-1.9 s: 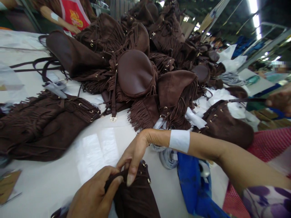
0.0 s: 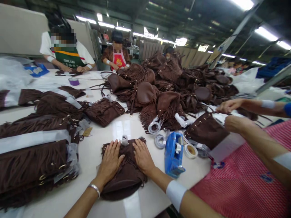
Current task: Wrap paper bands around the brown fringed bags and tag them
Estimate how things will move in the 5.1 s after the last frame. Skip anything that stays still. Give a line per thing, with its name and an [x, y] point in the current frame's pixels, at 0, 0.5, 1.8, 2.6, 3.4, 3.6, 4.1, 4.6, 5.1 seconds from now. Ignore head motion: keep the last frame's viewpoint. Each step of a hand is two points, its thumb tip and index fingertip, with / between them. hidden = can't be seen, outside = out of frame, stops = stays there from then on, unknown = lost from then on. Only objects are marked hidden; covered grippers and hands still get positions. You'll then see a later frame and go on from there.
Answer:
brown fringed bag: [125, 170] [127, 175] [126, 170] [125, 168] [127, 168] [127, 167] [131, 165] [137, 168] [135, 168]
left hand: [124, 154]/[121, 142] [119, 189]/[124, 172] [113, 173]/[126, 163] [112, 167]/[118, 165] [110, 190]/[113, 176] [112, 188]/[114, 179] [138, 170]/[145, 163] [144, 169]/[139, 170] [146, 176]/[148, 167]
right hand: [137, 152]/[133, 144] [147, 179]/[144, 162] [153, 160]/[151, 160] [146, 169]/[138, 170] [144, 182]/[150, 170] [146, 178]/[148, 170] [151, 177]/[149, 177] [155, 182]/[155, 175] [150, 176]/[149, 175]

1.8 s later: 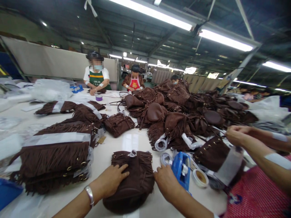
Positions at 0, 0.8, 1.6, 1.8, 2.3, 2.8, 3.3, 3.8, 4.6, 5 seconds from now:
brown fringed bag: [130, 180] [130, 177] [132, 179] [131, 178] [136, 176] [141, 180] [139, 179] [141, 179] [134, 182] [133, 182]
left hand: [119, 180]/[131, 174] [119, 174]/[124, 173] [114, 197]/[118, 185] [116, 196]/[118, 188] [142, 183]/[149, 176] [148, 181]/[143, 182] [148, 189]/[151, 181] [150, 193]/[150, 192] [113, 207]/[112, 185] [115, 198]/[118, 186]
right hand: [157, 176]/[155, 176] [150, 182]/[141, 182] [147, 198]/[153, 186] [149, 196]/[151, 188] [153, 197]/[151, 195] [157, 202]/[158, 192] [153, 193]/[151, 190] [154, 200]/[156, 194] [151, 196]/[150, 187] [154, 196]/[150, 190]

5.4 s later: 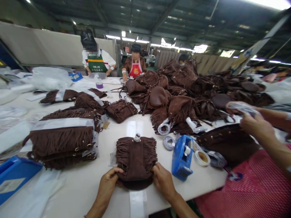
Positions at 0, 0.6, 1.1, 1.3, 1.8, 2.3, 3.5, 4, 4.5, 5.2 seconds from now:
left hand: [120, 174]/[123, 173] [117, 178]/[117, 178] [123, 182]/[123, 170] [138, 184]/[146, 172] [134, 190]/[142, 178] [128, 186]/[130, 175] [118, 180]/[122, 173] [118, 182]/[123, 181] [118, 175]/[122, 168] [132, 177]/[135, 163]
right hand: [156, 173]/[153, 175] [155, 170]/[152, 170] [151, 169]/[149, 171] [152, 170]/[150, 172] [156, 171]/[150, 170] [144, 166]/[137, 161] [114, 143]/[120, 143] [117, 138]/[124, 141] [117, 138]/[123, 140] [125, 150]/[126, 145]

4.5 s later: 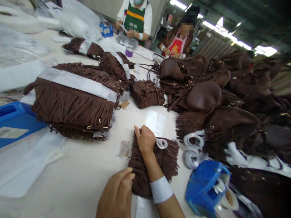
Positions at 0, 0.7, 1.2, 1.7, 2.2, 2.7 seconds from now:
brown fringed bag: [151, 165] [155, 166] [161, 169] [156, 168] [158, 168] [155, 169]
left hand: [130, 185]/[136, 177] [140, 184]/[150, 171] [163, 192]/[174, 179] [162, 198]/[170, 180] [159, 191]/[169, 183] [163, 217]/[162, 205]
right hand: [135, 128]/[141, 132] [148, 155]/[149, 147] [168, 198]/[167, 187] [180, 154]/[178, 148] [178, 144]/[177, 140] [183, 145]/[178, 144]

